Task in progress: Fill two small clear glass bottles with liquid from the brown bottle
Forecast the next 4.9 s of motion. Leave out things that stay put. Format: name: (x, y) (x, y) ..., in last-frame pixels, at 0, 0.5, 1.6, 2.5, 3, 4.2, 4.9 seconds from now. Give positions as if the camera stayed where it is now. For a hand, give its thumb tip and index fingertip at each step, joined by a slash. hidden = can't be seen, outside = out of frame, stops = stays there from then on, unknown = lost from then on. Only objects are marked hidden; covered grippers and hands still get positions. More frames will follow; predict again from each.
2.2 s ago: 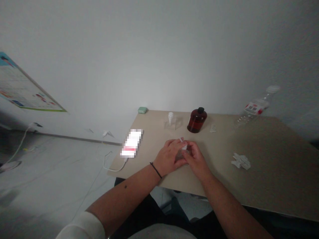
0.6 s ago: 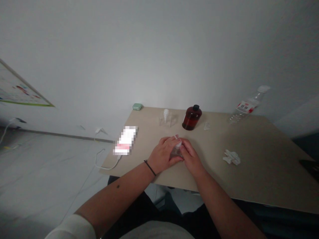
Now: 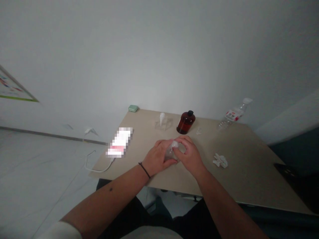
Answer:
white pump top: (175, 144) (184, 141) (208, 133) (204, 137) (203, 137) stops
brown bottle: (186, 123) (186, 123) (186, 123) (186, 123) (186, 123) (184, 123) (193, 119)
black bottle cap: (190, 113) (190, 113) (190, 113) (190, 113) (190, 113) (189, 112) (205, 105)
right hand: (173, 146)/(173, 143) (187, 142)/(187, 139) (212, 137)/(216, 138) (204, 141)/(207, 134) (200, 140)/(204, 134) (186, 112)/(185, 108) (196, 106)/(200, 107)

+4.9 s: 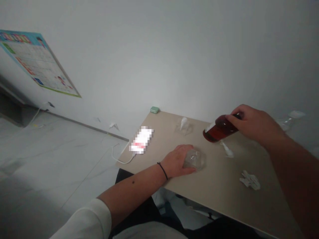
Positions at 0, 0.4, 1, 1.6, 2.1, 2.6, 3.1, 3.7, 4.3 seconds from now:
brown bottle: (221, 129) (228, 192) (180, 218) (183, 214) (189, 185) (185, 180) (188, 179) (189, 180) (191, 180)
black bottle cap: (239, 116) hidden hidden hidden hidden hidden (201, 175) (214, 161) (217, 161)
left hand: (197, 173)/(196, 149) outside/(217, 175) outside/(189, 197) outside/(193, 198) (200, 215)/(195, 167) (199, 206)/(192, 165) (196, 207)/(189, 163) (197, 208)/(188, 163) (188, 204)/(188, 163)
right hand: (227, 116)/(230, 117) (233, 175)/(237, 180) (193, 216)/(188, 219) (189, 217)/(181, 204) (192, 181)/(188, 171) (192, 174)/(188, 170) (199, 172)/(194, 174) (213, 160)/(211, 155) (188, 202)/(199, 172)

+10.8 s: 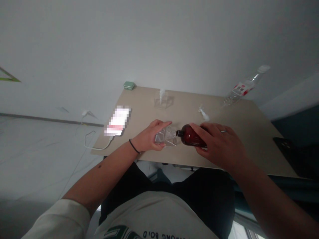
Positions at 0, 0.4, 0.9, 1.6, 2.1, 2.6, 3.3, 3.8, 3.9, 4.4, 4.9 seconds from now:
brown bottle: (193, 135) (193, 136) (193, 135) (194, 135) (193, 135) (193, 136) (193, 135) (193, 135) (193, 135) (199, 133) (199, 104)
left hand: (165, 146)/(173, 122) (164, 146)/(173, 122) (164, 146)/(172, 122) (165, 146)/(173, 122) (165, 146)/(173, 122) (164, 146)/(172, 121) (165, 146)/(172, 122) (164, 146)/(172, 122) (164, 146)/(172, 122) (165, 145)/(170, 124) (164, 144)/(165, 125)
right hand: (199, 142)/(192, 125) (199, 142)/(192, 125) (200, 141)/(191, 125) (200, 141)/(192, 125) (200, 141)/(192, 125) (196, 142)/(191, 125) (199, 141)/(192, 125) (199, 140)/(191, 124) (198, 141)/(191, 125) (195, 142)/(198, 119) (192, 109)/(207, 92)

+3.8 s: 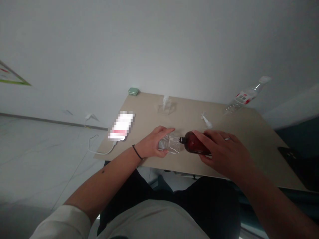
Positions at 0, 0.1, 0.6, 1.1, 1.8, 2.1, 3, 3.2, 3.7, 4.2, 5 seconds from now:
small square clear glass bottle: (170, 142) (170, 142) (170, 141) (171, 140) (169, 141) (169, 142) (169, 141) (170, 141) (168, 141) (170, 140) (162, 140)
brown bottle: (196, 143) (196, 143) (202, 141) (203, 112) (185, 111) stops
crumpled white tissue: hidden hidden hidden hidden (227, 144) (227, 144) (227, 144) (227, 144) (222, 137) (208, 139) (164, 136)
left hand: (167, 153)/(176, 129) (168, 153)/(176, 129) (168, 152)/(174, 131) (167, 151)/(168, 131) (165, 151)/(167, 132) (165, 151)/(167, 132) (170, 153)/(166, 126) (169, 154)/(165, 125) (165, 151)/(162, 126) (168, 152)/(167, 132) (168, 151)/(168, 133)
right hand: (203, 148)/(195, 132) (202, 148)/(194, 132) (198, 150)/(201, 127) (195, 117)/(210, 101) (179, 116)/(193, 104) (191, 119)/(201, 107) (235, 149)/(235, 145) (234, 149)/(233, 145) (217, 136)/(213, 130) (206, 138)/(202, 137) (167, 144)/(163, 147)

